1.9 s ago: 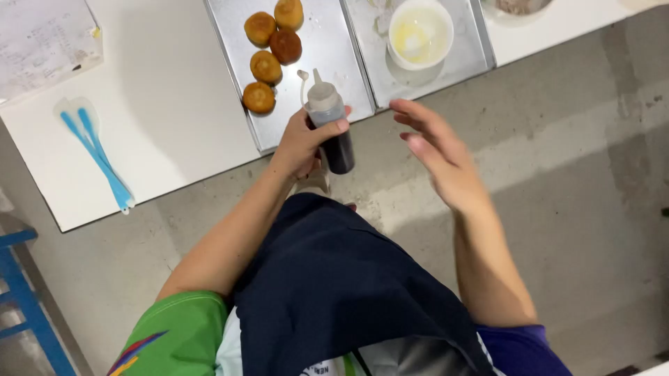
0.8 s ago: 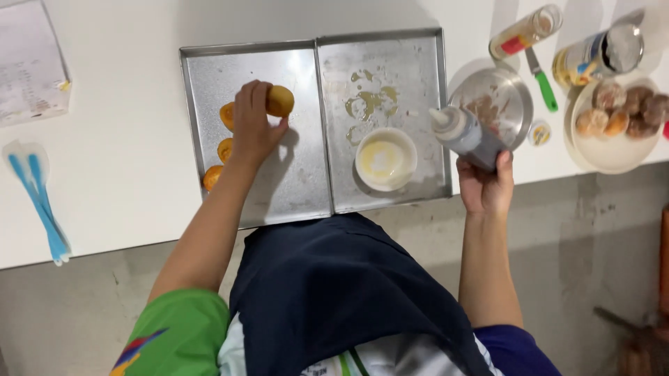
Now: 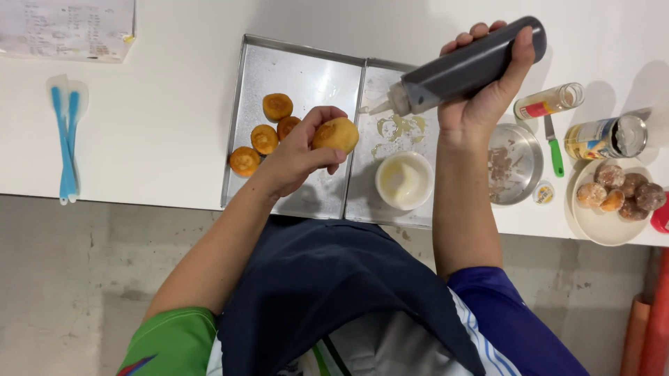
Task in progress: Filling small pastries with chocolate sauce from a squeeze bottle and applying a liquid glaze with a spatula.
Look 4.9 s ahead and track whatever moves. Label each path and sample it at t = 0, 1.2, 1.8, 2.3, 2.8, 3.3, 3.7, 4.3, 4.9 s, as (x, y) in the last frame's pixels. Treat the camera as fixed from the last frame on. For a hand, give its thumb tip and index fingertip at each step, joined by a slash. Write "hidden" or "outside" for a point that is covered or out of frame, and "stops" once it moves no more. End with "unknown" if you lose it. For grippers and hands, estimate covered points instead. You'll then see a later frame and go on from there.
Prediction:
squeeze bottle of chocolate sauce: (465, 69) (410, 83) (409, 76) (417, 76) (434, 75) (437, 77) (441, 76) (458, 71) (510, 106)
pale golden round pastry: (336, 136) (325, 158) (326, 160) (330, 160) (332, 158) (334, 161) (331, 163) (332, 161) (309, 107)
left hand: (344, 156)/(346, 119) (342, 173)/(349, 139) (343, 175)/(352, 137) (345, 175)/(355, 136) (347, 174)/(356, 137) (344, 178)/(356, 139) (342, 179)/(356, 143) (336, 177)/(354, 140) (323, 123)/(307, 95)
right hand: (531, 38)/(497, 32) (432, 69)/(411, 50) (422, 48)/(406, 40) (425, 50)/(411, 38) (451, 45)/(430, 36) (460, 45)/(436, 39) (464, 44)/(441, 36) (502, 36)/(467, 28) (566, 90)/(539, 87)

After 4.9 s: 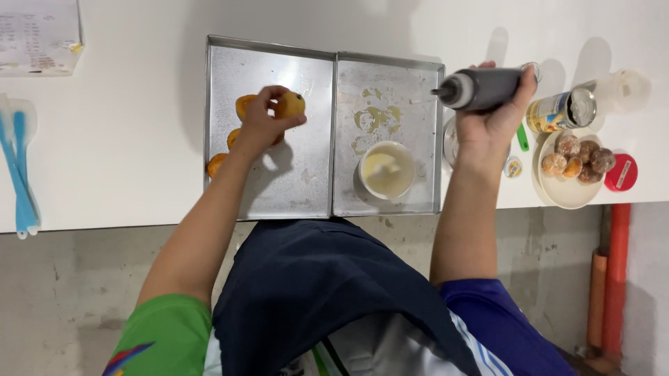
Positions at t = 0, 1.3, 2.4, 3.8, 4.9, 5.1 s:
squeeze bottle of chocolate sauce: (486, 88) (494, 141) (456, 81) (420, 72) (433, 68) (434, 66)
pale golden round pastry: (291, 106) (276, 77) stops
dark brown round pastry: (278, 137) (276, 133) (333, 145) (338, 169) stops
left hand: (306, 120)/(286, 93) (271, 140)/(278, 120) (343, 175)/(338, 119) (344, 193)/(347, 136) stops
right hand: (536, 69)/(510, 68) (533, 123)/(513, 121) (485, 70)/(467, 48) (443, 47)/(414, 32) (467, 38)/(432, 29) (473, 38)/(435, 27)

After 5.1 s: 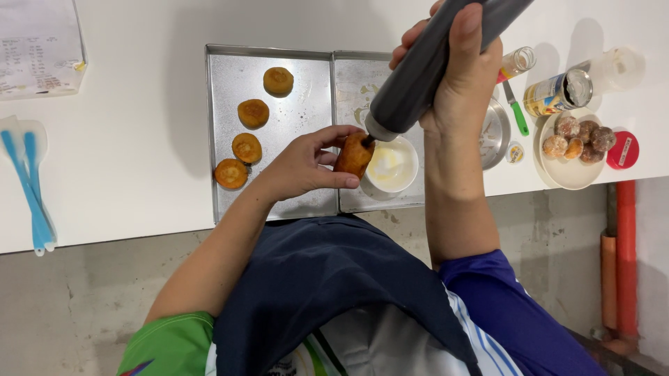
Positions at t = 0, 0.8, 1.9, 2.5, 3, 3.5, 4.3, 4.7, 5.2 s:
squeeze bottle of chocolate sauce: (441, 52) (446, 49) (481, 115) (498, 147) (480, 130) (488, 77) (427, 88) (442, 82) (448, 78)
dark brown round pastry: (353, 157) (352, 156) (241, 78) (246, 73) (239, 79) stops
golden round pastry: (253, 113) (253, 113) (253, 113) (253, 113) (264, 107) (353, 142) (350, 167) (360, 169) (363, 170)
left hand: (358, 183)/(359, 130) (356, 183)/(360, 131) (257, 101)/(232, 65) (259, 94)/(239, 64) (271, 122)/(258, 94) (363, 170)/(357, 125) (358, 184)/(354, 144) (367, 187)/(367, 145) (371, 191)/(371, 144)
right hand: (479, 21)/(438, 16) (489, 19)/(449, 12) (524, 95)/(497, 93) (537, 131)/(511, 128) (526, 109)/(493, 108) (530, 60)/(499, 51) (435, 86)/(416, 62) (470, 61)/(432, 57) (484, 61)/(442, 53)

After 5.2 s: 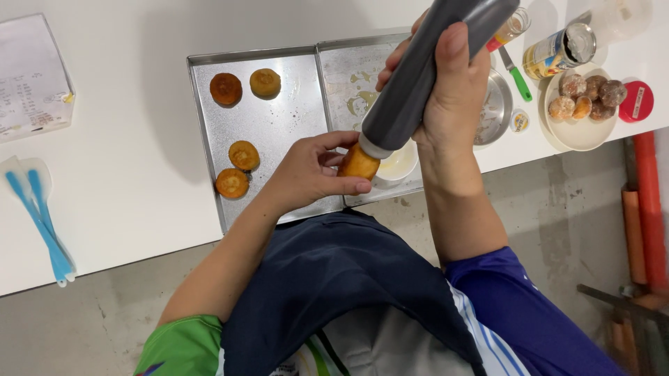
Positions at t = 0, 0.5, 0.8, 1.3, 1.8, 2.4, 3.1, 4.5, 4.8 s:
squeeze bottle of chocolate sauce: (431, 63) (433, 58) (434, 54) (431, 50) (436, 47) (438, 44) (446, 43) (530, 109) (533, 103)
golden round pastry: (359, 167) (357, 164) (356, 161) (352, 156) (351, 156) (346, 157) (347, 157) (232, 122) (235, 126)
left hand: (369, 187)/(364, 138) (366, 186)/(363, 134) (366, 184)/(362, 131) (363, 183)/(357, 129) (361, 183)/(360, 131) (357, 184)/(357, 133) (357, 184)/(357, 134) (253, 137)/(225, 117) (257, 166)/(237, 138)
right hand: (464, 41)/(422, 36) (468, 33)/(424, 32) (469, 26)/(425, 20) (467, 18)/(426, 14) (475, 16)/(436, 9) (478, 9)/(441, 7) (489, 5)/(447, 5) (564, 90)/(543, 85) (577, 85)/(548, 79)

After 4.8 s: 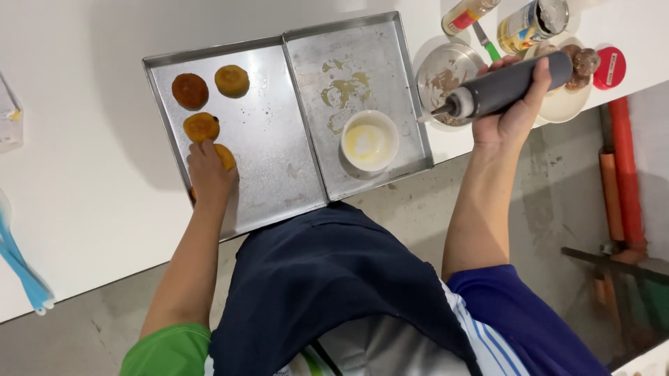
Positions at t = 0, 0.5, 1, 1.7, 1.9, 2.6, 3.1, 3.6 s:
squeeze bottle of chocolate sauce: (507, 86) (524, 65) (467, 68) (410, 98) (436, 75) (425, 82) (428, 80) (439, 88)
golden round pastry: (223, 159) (314, 162) (389, 173) (382, 212) (383, 217) (406, 245) (407, 251) (413, 258)
left hand: (235, 169)/(210, 143) (322, 162)/(286, 102) (368, 188)/(351, 125) (363, 209)/(349, 146) (365, 211)/(354, 142) (373, 221)/(363, 151) (373, 223)/(361, 147) (375, 225)/(366, 150)
right hand: (550, 65)/(521, 60) (562, 47)/(535, 35) (481, 64)/(459, 31) (402, 106)/(384, 74) (443, 69)/(412, 42) (445, 61)/(400, 51) (462, 61)/(408, 50) (474, 70)/(421, 55)

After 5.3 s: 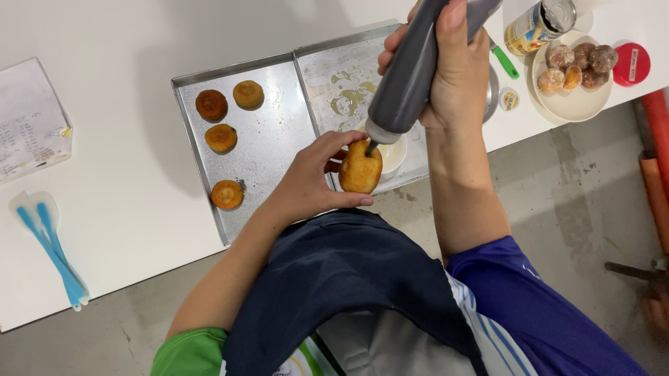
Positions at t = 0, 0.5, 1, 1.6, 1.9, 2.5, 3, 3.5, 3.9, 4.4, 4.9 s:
squeeze bottle of chocolate sauce: (426, 52) (426, 54) (444, 46) (504, 79) (506, 81) (499, 56) (455, 44) (412, 61) (401, 65) (386, 63) (380, 93)
golden round pastry: (361, 168) (359, 169) (345, 160) (253, 155) stops
orange-brown round pastry: (227, 194) (227, 194) (227, 194) (227, 194) (227, 194) (226, 194) (298, 163) (329, 161) (324, 160) (325, 160) (349, 186)
left hand: (372, 204)/(366, 132) (370, 206)/(366, 135) (360, 195)/(349, 135) (264, 164)/(246, 139) (266, 173)/(244, 143) (240, 203)/(219, 182) (313, 188)/(303, 137) (342, 186)/(339, 136) (336, 181)/(335, 136) (338, 182)/(332, 136) (338, 200)/(345, 159)
right hand: (464, 12)/(419, 19) (466, 13)/(419, 21) (496, 7)/(447, 7) (544, 54)/(511, 54) (548, 53)/(514, 51) (541, 36)/(506, 40) (481, 20)/(451, 13) (428, 54)/(398, 37) (410, 62)/(385, 40) (394, 52)/(369, 42) (385, 77)/(352, 74)

